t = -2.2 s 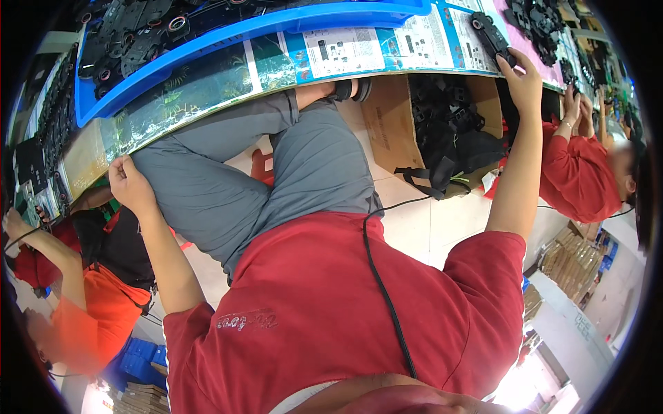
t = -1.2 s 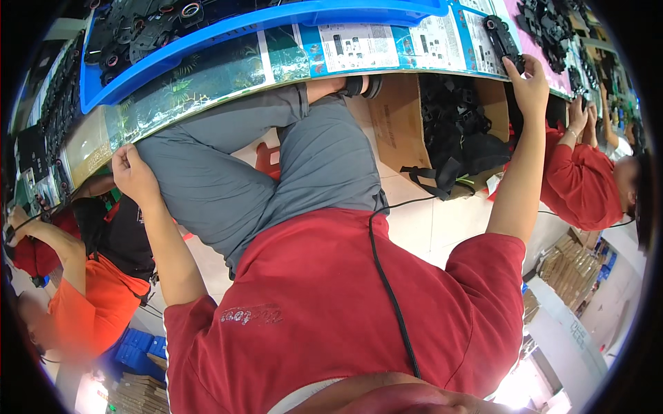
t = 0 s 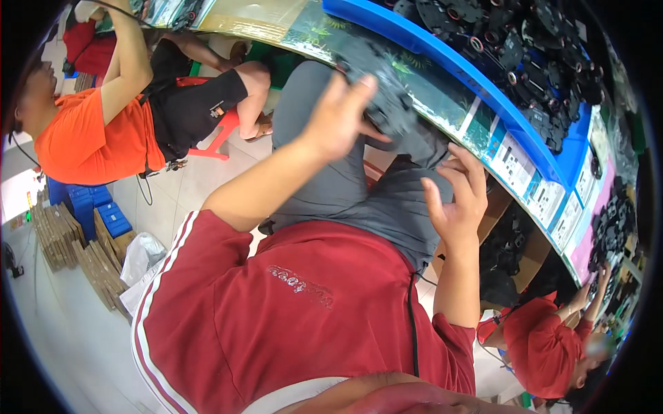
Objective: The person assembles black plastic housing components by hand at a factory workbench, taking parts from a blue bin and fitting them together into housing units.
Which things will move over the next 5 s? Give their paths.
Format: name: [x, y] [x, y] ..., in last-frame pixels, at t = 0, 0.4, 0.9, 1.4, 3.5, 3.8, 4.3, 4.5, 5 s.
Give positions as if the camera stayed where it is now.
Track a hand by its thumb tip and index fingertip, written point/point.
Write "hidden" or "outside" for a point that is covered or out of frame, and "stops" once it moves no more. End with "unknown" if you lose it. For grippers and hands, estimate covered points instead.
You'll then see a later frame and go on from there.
black toy car chassis assembly: [375, 88] [223, 14] [203, 9] [201, 5] [201, 5] [201, 5] hidden hidden hidden
black toy car chassis: hidden hidden hidden hidden [568, 188] [564, 199] [579, 223] stops
left hand: [372, 78]/[374, 66] [231, 21]/[225, 18] [200, 14]/[196, 20] [238, 36]/[233, 37] [325, 61]/[324, 55] stops
right hand: [426, 177]/[443, 164] [420, 156]/[422, 160] [419, 158]/[421, 161] [419, 159]/[421, 161] [561, 182]/[574, 183] [559, 196]/[574, 195] [573, 230]/[583, 235] [573, 226]/[582, 230] [574, 222]/[582, 230]

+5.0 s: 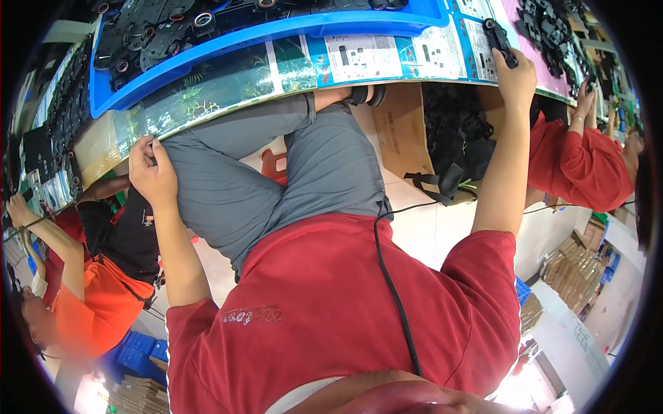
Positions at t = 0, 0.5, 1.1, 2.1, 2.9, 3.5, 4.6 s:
black toy car chassis: [499, 41] [501, 46] [306, 130] [68, 190] hidden hidden hidden
black toy car chassis: hidden hidden hidden hidden hidden outside [458, 45]
right hand: [497, 48]/[513, 49] [497, 55]/[515, 55] [326, 161]/[334, 117] [300, 129]/[307, 128] [325, 124]/[329, 121] outside [458, 52]/[475, 35]

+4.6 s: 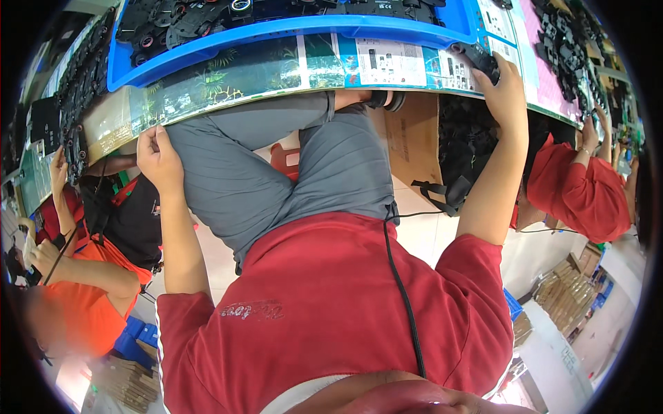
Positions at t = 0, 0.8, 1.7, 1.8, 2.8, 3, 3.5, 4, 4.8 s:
black toy car chassis: [479, 60] [478, 31] [479, 33] [484, 36] [478, 36] [480, 52] [532, 71] [525, 71] [134, 155]
left hand: [161, 126]/[163, 130] [162, 125]/[164, 128] [161, 127]/[164, 131] [162, 127]/[164, 131] [221, 67]/[217, 71] [218, 68]/[215, 71] [220, 65]/[216, 68] [227, 72]/[223, 76] [183, 129]/[182, 109]
right hand: [478, 67]/[496, 52] [462, 31]/[489, 26] [464, 35]/[486, 27] [467, 38]/[490, 29] [468, 36]/[485, 25] [478, 56]/[493, 43] [538, 89]/[548, 76] [524, 83]/[543, 79] [327, 139]/[332, 127]

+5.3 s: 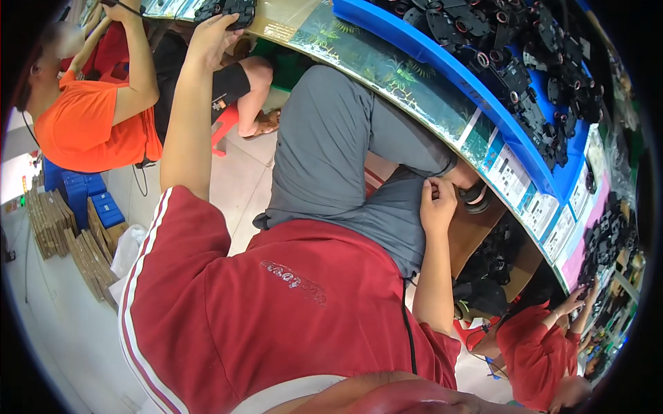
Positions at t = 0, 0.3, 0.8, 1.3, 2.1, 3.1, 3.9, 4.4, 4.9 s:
black toy car chassis: hidden hidden hidden [542, 124] [560, 229] [564, 218] [564, 210] stops
left hand: [242, 16]/[242, 15] [232, 12]/[232, 16] [326, 61]/[320, 61] [327, 67]/[325, 68] [317, 63]/[316, 64] [318, 63]/[317, 64] [395, 76]/[399, 77] [440, 110]/[444, 110] [440, 111]/[442, 112]
right hand: [432, 182]/[433, 181] [434, 182]/[435, 181] [439, 184]/[441, 182] [549, 119]/[563, 107] [558, 237]/[564, 234] [556, 228]/[570, 228] [560, 210]/[573, 217] stops

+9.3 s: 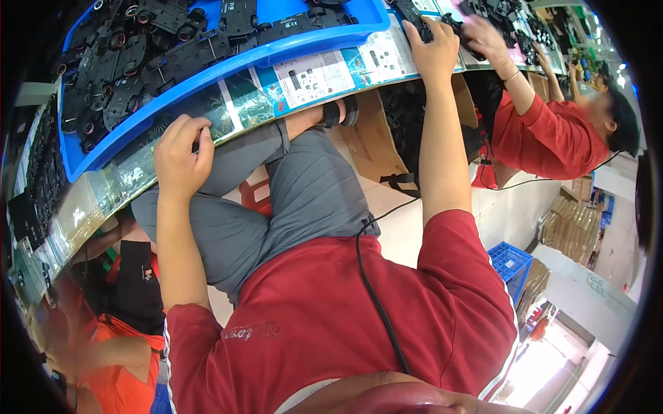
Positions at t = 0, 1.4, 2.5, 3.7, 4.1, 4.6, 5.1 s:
black toy car chassis: [412, 18] [466, 40] [89, 234] [57, 255] stops
bunch of black chassis: hidden hidden hidden hidden [138, 89] [138, 89] [121, 70]
left hand: [206, 131]/[207, 126] [206, 127]/[206, 123] [105, 232]/[94, 226] [99, 238]/[105, 230] [139, 187]/[141, 194] [128, 197]/[125, 196] [131, 65]/[100, 54]
right hand: [408, 25]/[426, 18] [464, 51]/[478, 42] [291, 166]/[292, 160] [287, 165]/[285, 161] [327, 4]/outside outside outside

